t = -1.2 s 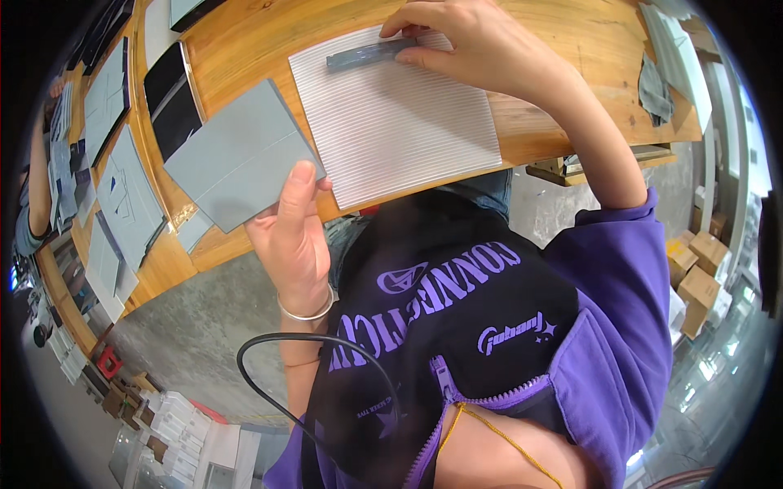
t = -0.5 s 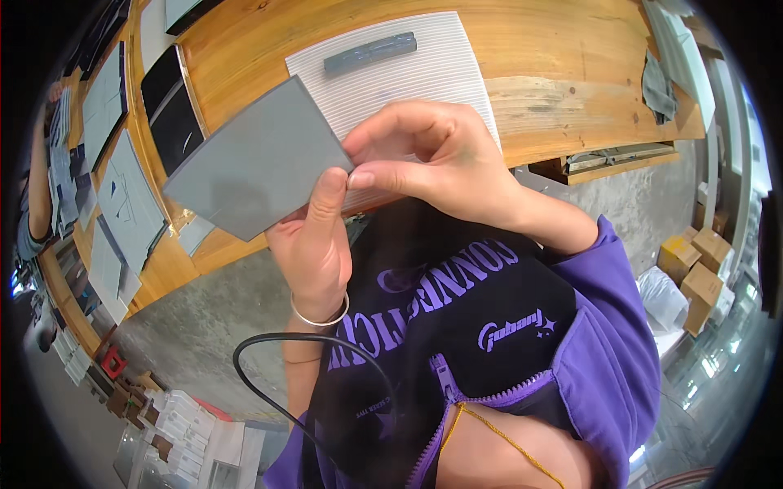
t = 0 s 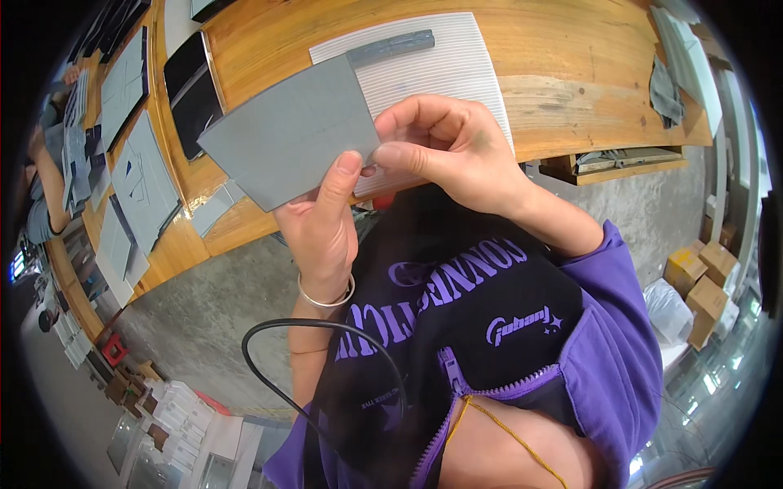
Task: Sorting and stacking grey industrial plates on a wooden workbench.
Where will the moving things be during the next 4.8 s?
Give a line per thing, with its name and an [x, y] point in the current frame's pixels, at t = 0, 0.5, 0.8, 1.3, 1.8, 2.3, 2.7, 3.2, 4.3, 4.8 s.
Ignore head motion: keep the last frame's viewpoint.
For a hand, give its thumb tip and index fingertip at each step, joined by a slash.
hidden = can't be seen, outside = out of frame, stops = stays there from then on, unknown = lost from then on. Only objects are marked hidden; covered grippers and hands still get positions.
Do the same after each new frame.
stack of grey plates: [291, 132] [272, 135] [273, 140] [286, 129] [254, 135] [271, 132] [283, 132] [277, 129] [290, 128] [257, 138]
narrow grey strip bundle: hidden [358, 127] [342, 109] [360, 106] [387, 74] [394, 64] stops
narrow grey strip bundle: hidden hidden hidden hidden hidden hidden hidden [361, 90] [362, 101] [395, 80]
left hand: [348, 159]/[320, 127] [332, 150]/[312, 122] [341, 152]/[318, 120] [352, 148]/[322, 114] [295, 154]/[288, 134] [323, 151]/[307, 125] [335, 155]/[311, 127] [327, 157]/[304, 125] [341, 152]/[320, 117] [303, 157]/[285, 137]
right hand: [384, 155]/[373, 135] [379, 159]/[369, 128] [379, 157]/[363, 118] [384, 157]/[373, 128] [432, 72]/[424, 52] [376, 142]/[364, 109] [371, 142]/[360, 124] [380, 145]/[370, 131] [379, 150]/[366, 127] [439, 79]/[430, 62]

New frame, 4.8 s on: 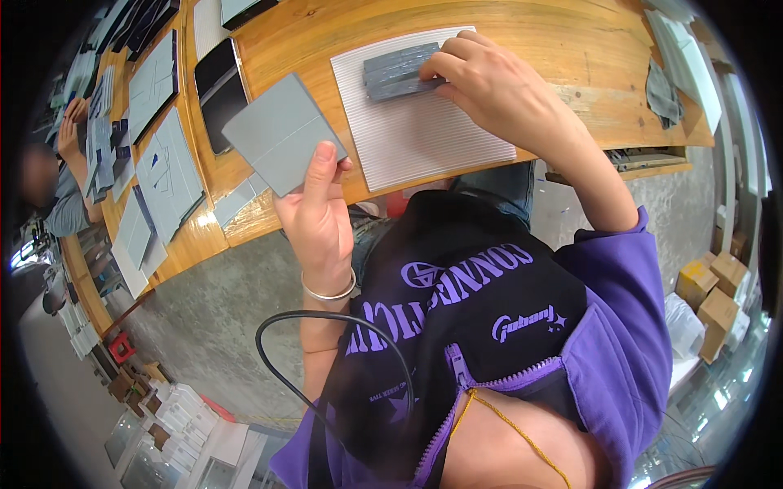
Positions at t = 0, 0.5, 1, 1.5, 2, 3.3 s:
stack of grey plates: [283, 133] [295, 131] [314, 141] [308, 140] [300, 137] [308, 132]
left hand: [322, 151]/[306, 134] [335, 153]/[319, 130] [351, 164]/[335, 139] [344, 160]/[332, 137] [344, 157]/[335, 136] [356, 156]/[346, 133]
right hand: [445, 87]/[436, 72] [406, 117]/[400, 93] [383, 163]/[372, 140] [383, 160]/[373, 150] [380, 157]/[373, 139] [383, 154]/[375, 136]

